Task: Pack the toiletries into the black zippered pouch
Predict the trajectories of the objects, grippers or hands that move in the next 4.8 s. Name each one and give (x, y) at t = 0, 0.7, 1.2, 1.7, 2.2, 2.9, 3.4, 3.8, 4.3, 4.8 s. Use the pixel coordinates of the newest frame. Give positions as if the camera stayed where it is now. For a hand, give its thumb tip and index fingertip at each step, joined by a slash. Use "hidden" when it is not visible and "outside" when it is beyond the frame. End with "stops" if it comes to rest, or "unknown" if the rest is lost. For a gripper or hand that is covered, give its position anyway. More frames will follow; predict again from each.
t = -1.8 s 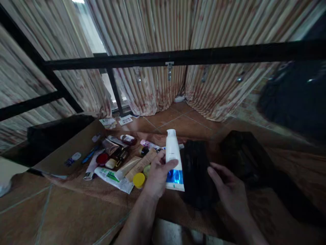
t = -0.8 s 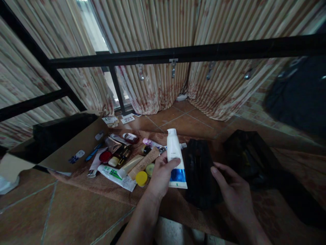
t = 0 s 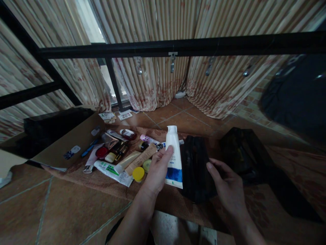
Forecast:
white tube with blue band: (174, 157) (176, 156) (171, 151) (173, 152) (172, 151) (172, 152) (173, 146) (191, 149) (198, 162) (208, 172)
black zippered pouch: (197, 169) (197, 168) (198, 168) (198, 168) (198, 169) (196, 169) (197, 168) (203, 171) (202, 176) (196, 166)
left hand: (172, 147)/(177, 153) (183, 156)/(184, 155) (169, 145)/(175, 147) (175, 152)/(176, 146) (175, 153)/(176, 143) (176, 163)/(178, 145) (173, 145)/(174, 137) (198, 154)/(192, 137) (212, 162)/(216, 154) (207, 170)/(216, 154)
right hand: (208, 164)/(207, 160) (208, 163)/(207, 159) (209, 164)/(207, 159) (209, 163)/(207, 159) (209, 163)/(207, 159) (208, 163)/(206, 160) (208, 164)/(206, 159) (211, 164)/(208, 159) (211, 163)/(207, 158) (219, 173)/(219, 152)

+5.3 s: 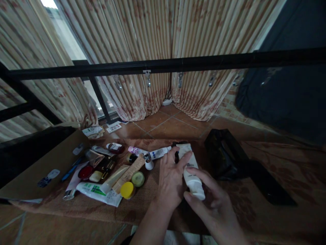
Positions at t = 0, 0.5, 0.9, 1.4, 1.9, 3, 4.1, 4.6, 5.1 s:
white tube with blue band: (190, 171) (196, 173) (191, 178) (191, 176) (186, 173) stops
left hand: (187, 171)/(194, 154) (178, 177)/(174, 157) (172, 176)/(173, 159) (174, 178)/(176, 160) (173, 177)/(174, 160) (171, 166)/(168, 158) (150, 158)/(149, 152) (150, 157)/(148, 152) (149, 160)/(149, 154)
right hand: (187, 192)/(185, 171) (197, 191)/(194, 175) (190, 196)/(184, 182) (190, 182)/(187, 176) (183, 183)/(184, 175) (205, 173)/(202, 167) (202, 168)/(199, 164) (202, 167)/(198, 164) (199, 168)/(196, 165)

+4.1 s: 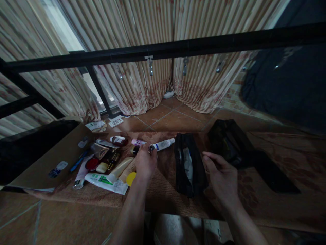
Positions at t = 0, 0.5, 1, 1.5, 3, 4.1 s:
small jar with yellow lid: (131, 180) (131, 180) (131, 180) (131, 180) (164, 180) (194, 163)
left hand: (154, 149)/(153, 144) (153, 149)/(151, 144) (153, 152)/(152, 145) (140, 156)/(138, 148) (162, 183)/(167, 170) (195, 168)/(198, 154)

